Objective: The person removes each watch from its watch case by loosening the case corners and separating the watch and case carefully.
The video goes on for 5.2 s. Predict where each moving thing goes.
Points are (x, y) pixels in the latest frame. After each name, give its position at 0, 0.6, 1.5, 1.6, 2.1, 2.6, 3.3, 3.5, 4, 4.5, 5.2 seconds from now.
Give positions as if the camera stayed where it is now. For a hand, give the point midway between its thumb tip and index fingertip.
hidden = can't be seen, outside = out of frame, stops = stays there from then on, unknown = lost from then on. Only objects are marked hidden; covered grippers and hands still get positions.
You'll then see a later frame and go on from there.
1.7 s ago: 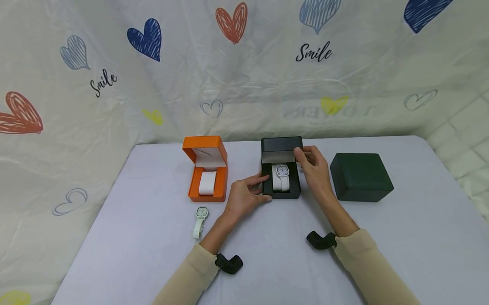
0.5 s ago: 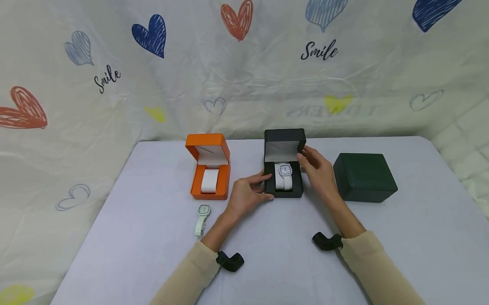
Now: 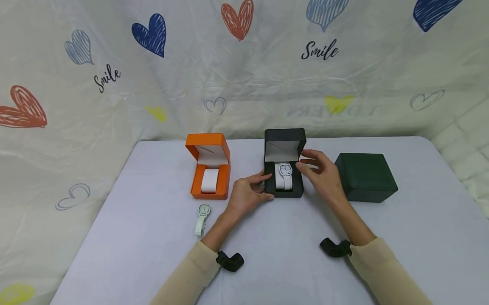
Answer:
right hand: (307, 157) (298, 168) (291, 174) stops

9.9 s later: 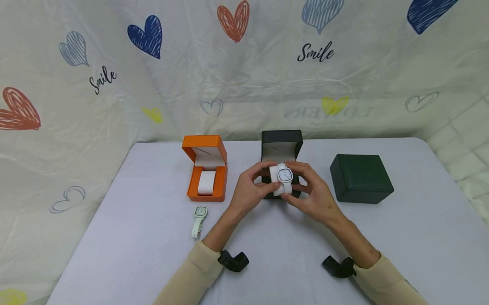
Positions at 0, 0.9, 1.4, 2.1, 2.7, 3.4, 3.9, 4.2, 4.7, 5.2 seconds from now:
white wristwatch: (285, 178) (288, 178) (287, 178) (287, 179) (288, 179) (292, 178) stops
white watch cushion: (278, 180) (280, 181) (279, 181) (280, 183) (280, 183) (282, 185) (282, 186) (279, 185) (273, 184) (269, 188)
right hand: (291, 181) (292, 182) (292, 182) (293, 183) (294, 184) (297, 178) (301, 178) stops

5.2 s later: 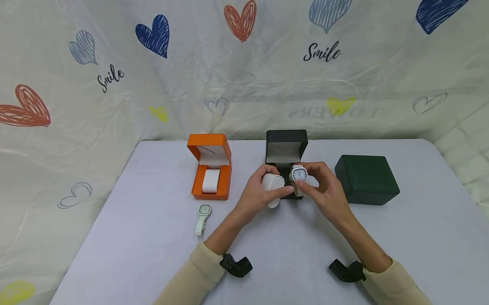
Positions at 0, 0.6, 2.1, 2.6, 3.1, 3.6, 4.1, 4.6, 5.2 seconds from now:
white wristwatch: (299, 177) (297, 178) (295, 182) (294, 184) (294, 188) (293, 191) (292, 196) (292, 204) (291, 209)
white watch cushion: (273, 187) (274, 189) (276, 194) (277, 197) (277, 201) (276, 203) (275, 209) (276, 215) (275, 219)
left hand: (291, 182) (298, 183) (301, 184) (301, 187) (300, 191) (299, 195) (299, 201) (298, 208) (298, 212)
right hand: (306, 177) (305, 178) (304, 180) (305, 182) (305, 185) (305, 189) (304, 194) (303, 201) (301, 206)

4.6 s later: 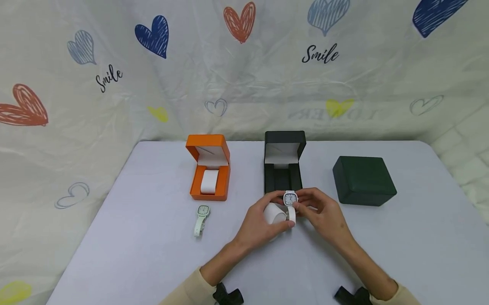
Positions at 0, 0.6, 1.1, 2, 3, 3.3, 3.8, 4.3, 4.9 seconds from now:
white wristwatch: (290, 204) (289, 209) (288, 213) (287, 220) stops
white watch cushion: (274, 215) (273, 219) (272, 224) (274, 228) (273, 229) (272, 228) (268, 227) (266, 217) (269, 207)
left hand: (297, 208) (296, 212) (295, 217) (294, 225) (293, 225) (292, 224) (289, 217) (280, 196) (276, 187)
right hand: (302, 202) (300, 206) (298, 212) (298, 218) (298, 219) (298, 219) (299, 216) (301, 207) (292, 204)

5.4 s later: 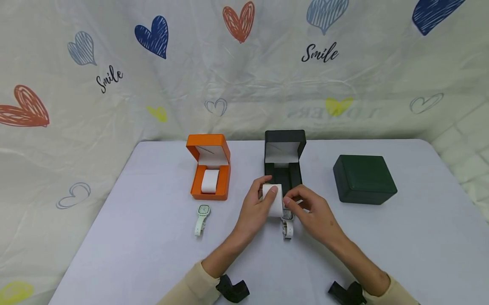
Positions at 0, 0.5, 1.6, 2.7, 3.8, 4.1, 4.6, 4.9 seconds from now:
white watch cushion: (273, 200) (274, 199) (282, 185) (281, 177) stops
right hand: (290, 202) (289, 202) (299, 190) (297, 180) stops

